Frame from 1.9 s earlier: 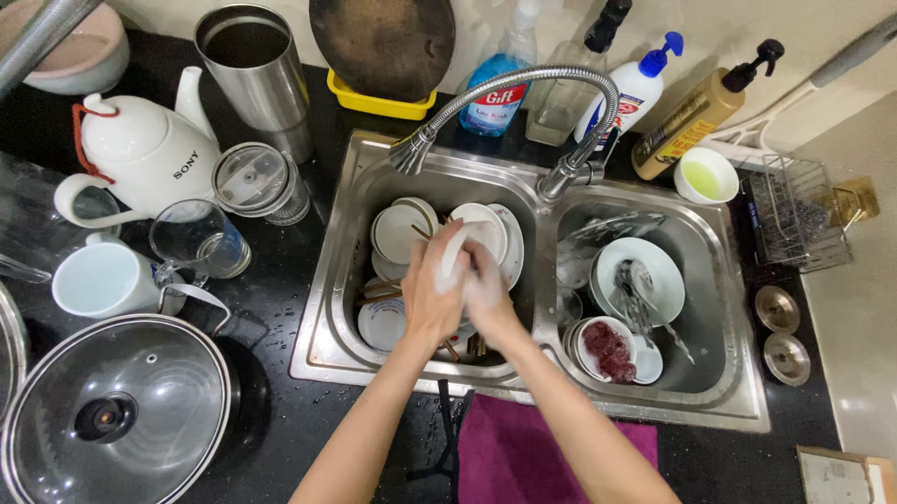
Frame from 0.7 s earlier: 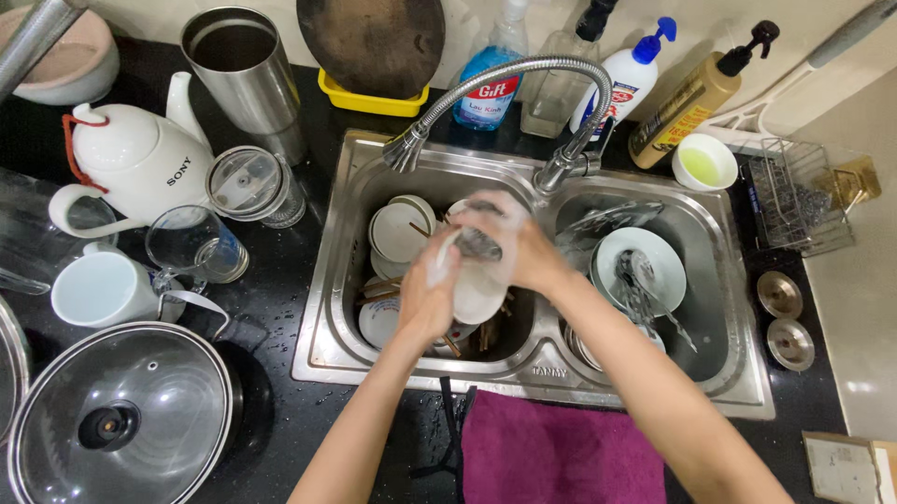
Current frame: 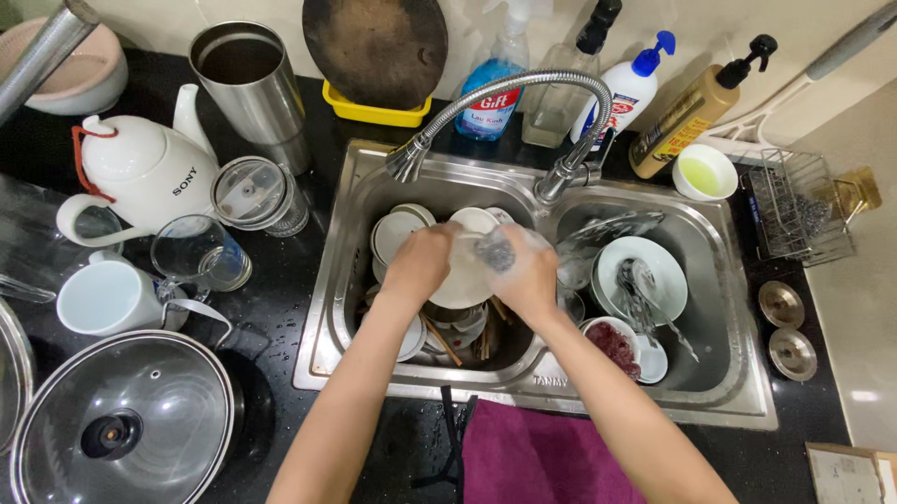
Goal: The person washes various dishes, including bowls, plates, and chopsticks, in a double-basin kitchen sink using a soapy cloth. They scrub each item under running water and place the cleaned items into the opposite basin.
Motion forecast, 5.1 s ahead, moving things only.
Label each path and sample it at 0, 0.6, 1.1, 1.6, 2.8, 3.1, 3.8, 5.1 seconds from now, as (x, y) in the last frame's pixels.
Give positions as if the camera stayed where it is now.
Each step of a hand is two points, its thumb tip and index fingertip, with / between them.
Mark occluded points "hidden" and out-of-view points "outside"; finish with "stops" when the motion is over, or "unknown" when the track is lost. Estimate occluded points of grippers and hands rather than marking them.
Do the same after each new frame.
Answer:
cream ceramic bowl: (461, 273) (465, 262) (461, 244) (488, 290) (486, 296) (486, 296) (496, 307) (496, 297)
steel wool scourer: (496, 252) (528, 226) (525, 260) (541, 264) (495, 273) (492, 273) (512, 273) (549, 280)
left hand: (434, 255)/(457, 229) (456, 255)/(449, 221) (450, 249)/(447, 243) (450, 286)/(476, 249) (474, 278)/(464, 242) (463, 268)/(465, 240) (477, 269)/(479, 243) (486, 292)/(485, 273)
right hand: (482, 254)/(496, 240) (519, 249)/(546, 203) (491, 270)/(532, 245) (519, 277)/(543, 250) (477, 280)/(488, 249) (472, 288)/(480, 255) (499, 284)/(507, 255) (567, 289)/(538, 278)

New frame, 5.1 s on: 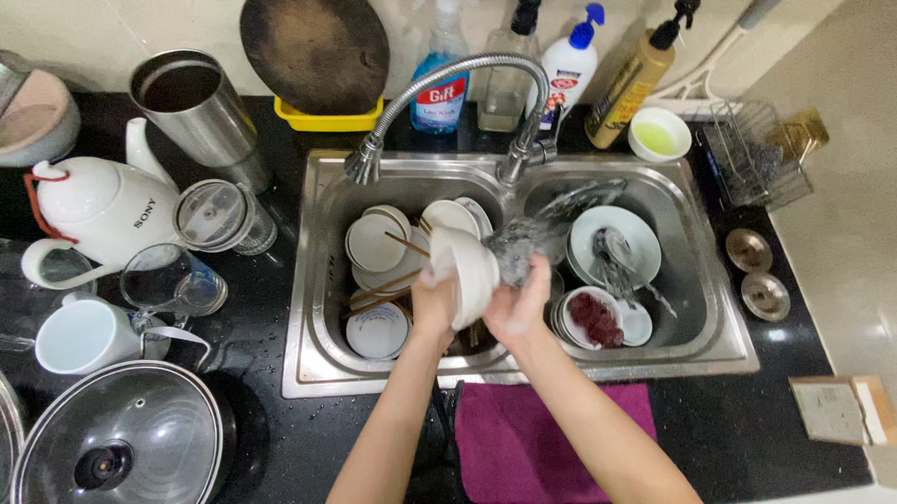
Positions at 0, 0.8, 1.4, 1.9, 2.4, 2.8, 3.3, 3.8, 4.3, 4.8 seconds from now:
cream ceramic bowl: (464, 276) (493, 273) (576, 281) (594, 311) stops
steel wool scourer: (514, 252) (595, 257) (591, 247) stops
dark red scrubbing cloth: (594, 318) (594, 318) (605, 301) (665, 268) (639, 257) (617, 258) (606, 257) (594, 258) (606, 261) (583, 258)
white ceramic bowl: (376, 242) (376, 242) (376, 242) (376, 242) (376, 242) (376, 242) (376, 242) (377, 247) (387, 262) (426, 272)
left hand: (453, 272)/(451, 255) (493, 303)/(480, 270) (547, 284)/(539, 266) (567, 307)/(558, 296) (491, 266)/(484, 267) (367, 276)/(351, 282) (368, 264)/(353, 257) (363, 263)/(347, 250) (380, 271)/(353, 266) (416, 287)/(387, 255)
right hand: (528, 256)/(500, 250) (602, 254)/(603, 256) (591, 325)/(591, 315) (670, 253)/(641, 255) (645, 245)/(618, 240) (628, 242)/(609, 243) (619, 242)/(601, 245) (607, 245)/(592, 248) (613, 247)/(591, 248) (578, 237)/(566, 241)

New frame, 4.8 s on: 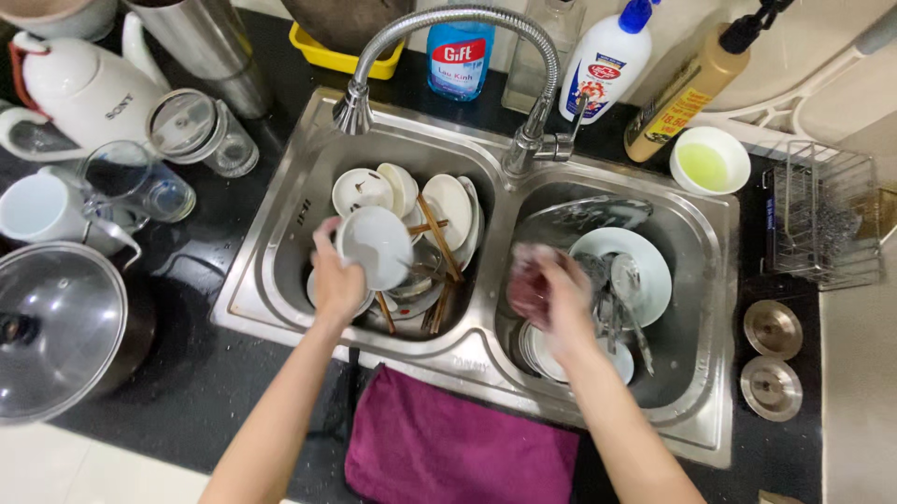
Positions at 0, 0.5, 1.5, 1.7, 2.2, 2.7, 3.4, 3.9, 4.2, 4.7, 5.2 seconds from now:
dark red scrubbing cloth: (531, 286) (445, 261) (456, 246) (446, 239) (489, 246) (505, 255) (502, 235) (463, 252) (461, 274) (444, 262) (511, 222)
white ceramic bowl: (374, 248) (443, 271) (426, 266) (431, 285) (451, 258) (474, 246) (459, 265) (462, 256) (468, 262) (455, 233) (438, 207)
left hand: (355, 260)/(335, 219) (411, 266)/(406, 239) (395, 232)/(415, 215) (417, 249)/(431, 224) (423, 249)/(438, 215) (440, 254)/(450, 209) (461, 242)/(471, 218) (440, 232)/(452, 211) (444, 240)/(458, 215) (424, 221)/(436, 196) (401, 197)/(422, 168)
right hand: (543, 259)/(534, 260) (431, 276)/(450, 232) (432, 253)/(461, 214) (436, 247)/(427, 217) (479, 243)/(493, 229) (490, 246)/(498, 248) (486, 245)/(515, 221) (452, 277)/(460, 240) (449, 250)/(451, 236) (421, 261)/(430, 254) (473, 202)/(487, 200)

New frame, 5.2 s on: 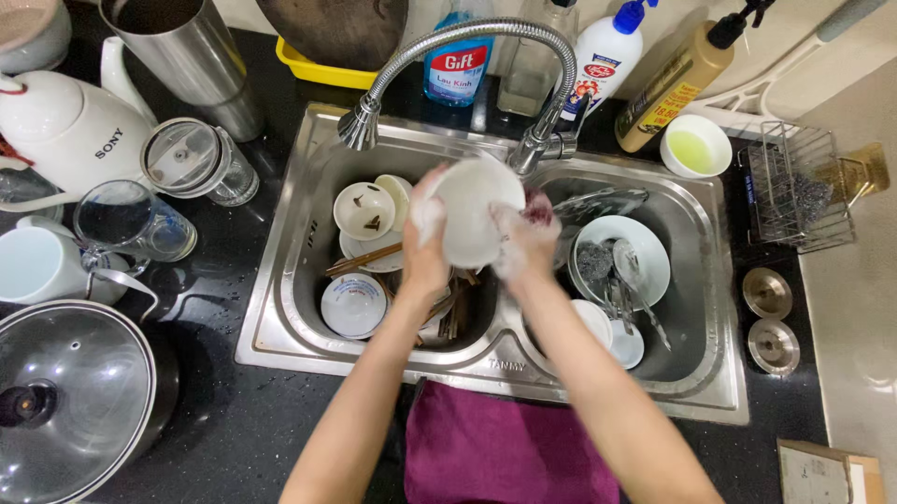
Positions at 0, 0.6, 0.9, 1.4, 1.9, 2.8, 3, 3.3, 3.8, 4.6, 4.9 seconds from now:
dark red scrubbing cloth: (535, 218) (526, 218) (533, 243) (564, 243) (656, 286) (606, 274) (577, 268) (553, 265) (536, 249) (464, 279) (477, 251)
white ceramic bowl: (474, 211) (486, 251) (467, 221) (506, 250) (639, 243) (639, 253) stops
cream ceramic bowl: (364, 210) (364, 210) (364, 210) (364, 210) (364, 210) (364, 210) (364, 207) (367, 209) (382, 225) (472, 255) (479, 248)
left hand: (442, 205)/(451, 174) (475, 242)/(475, 227) (459, 238)/(437, 215) (472, 247)/(489, 203) (421, 244)/(409, 244) (362, 236)/(349, 243) (359, 237)/(348, 238) (365, 230)/(358, 229) (361, 255)/(377, 210) (440, 245)/(450, 226) (449, 235)/(462, 220)
right hand: (497, 203)/(508, 199) (530, 200)/(507, 201) (518, 225)/(511, 237) (537, 239)/(547, 233) (625, 274)/(635, 277) (596, 261)/(600, 255) (578, 250)/(577, 254) (552, 250)/(547, 253) (525, 238)/(522, 243) (444, 280)/(447, 278) (463, 255)/(466, 231)

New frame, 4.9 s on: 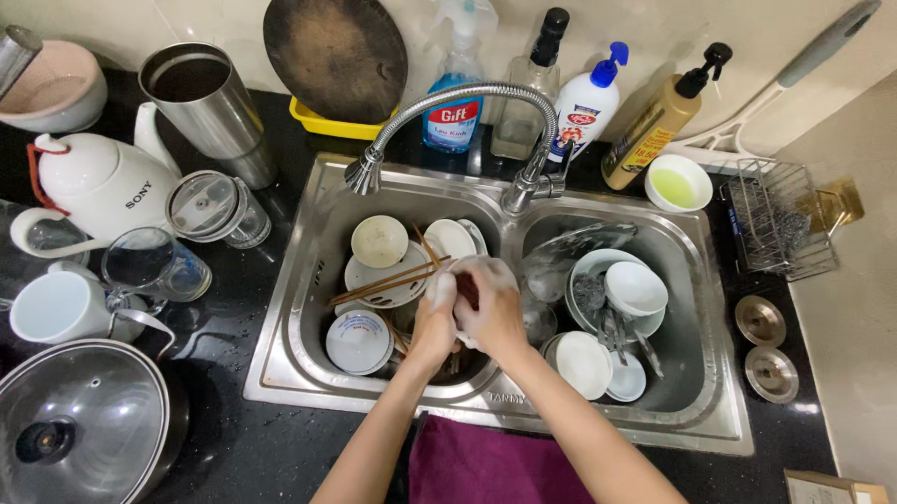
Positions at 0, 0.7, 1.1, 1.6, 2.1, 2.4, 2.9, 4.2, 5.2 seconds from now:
dark red scrubbing cloth: (468, 290) (468, 306) (503, 285) (499, 276) (525, 276) (531, 273) (510, 290) (511, 285) (465, 305)
cream ceramic bowl: (469, 287) (480, 292) (473, 302) (487, 325) (483, 300) (485, 289) (471, 311) (484, 320) (464, 301)
left hand: (443, 276)/(455, 262) (447, 275)/(463, 282) (445, 276)/(459, 276) (483, 296)/(480, 273) (468, 297)/(479, 258) (455, 284)/(468, 246) (451, 289)/(476, 263) (470, 295)/(483, 280) (440, 280)/(448, 264)
right hand: (456, 294)/(457, 272) (452, 302)/(451, 293) (485, 291)/(501, 266) (485, 299)/(484, 265) (500, 278)/(512, 265) (504, 271)/(525, 258) (503, 300)/(517, 279) (491, 298)/(524, 264) (460, 323)/(463, 287)

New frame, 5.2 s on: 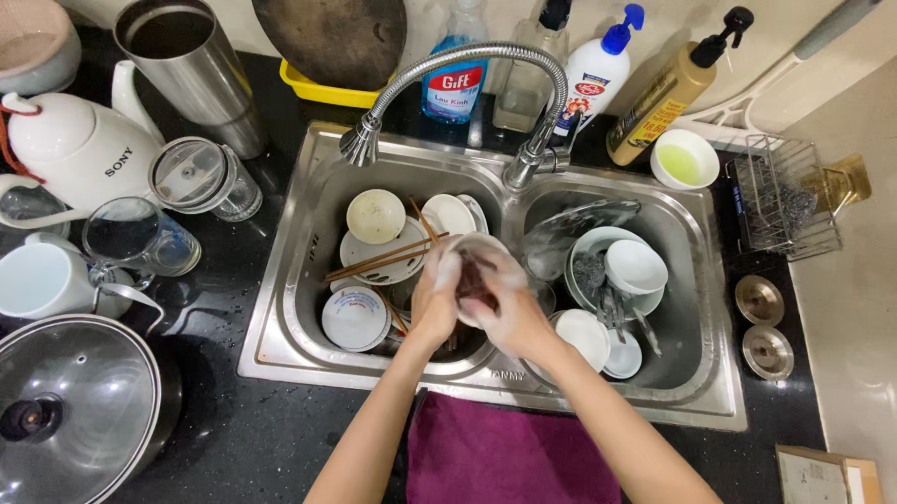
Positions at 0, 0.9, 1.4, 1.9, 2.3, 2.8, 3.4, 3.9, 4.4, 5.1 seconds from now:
dark red scrubbing cloth: (475, 281) (482, 296) (526, 255) (527, 269) (546, 274) (544, 277) (556, 266) (483, 292) (489, 315) (533, 269)
cream ceramic bowl: (475, 277) (482, 268) (494, 296) (490, 285) (486, 267) (495, 273) (508, 288) (480, 287) (494, 275) (496, 299)
left hand: (449, 255)/(458, 239) (459, 257)/(464, 237) (488, 268)/(493, 245) (460, 288)/(471, 258) (456, 281)/(462, 236) (484, 280)/(474, 253) (488, 297)/(494, 261) (464, 261)/(472, 254) (463, 263)/(463, 258) (491, 281)/(495, 273)
right hand: (469, 300)/(473, 262) (458, 289)/(457, 280) (501, 261)/(519, 235) (511, 270)/(524, 258) (519, 265)/(539, 248) (550, 265)/(532, 256) (530, 269)/(542, 254) (481, 317)/(483, 264) (465, 314)/(474, 307) (538, 249)/(516, 243)

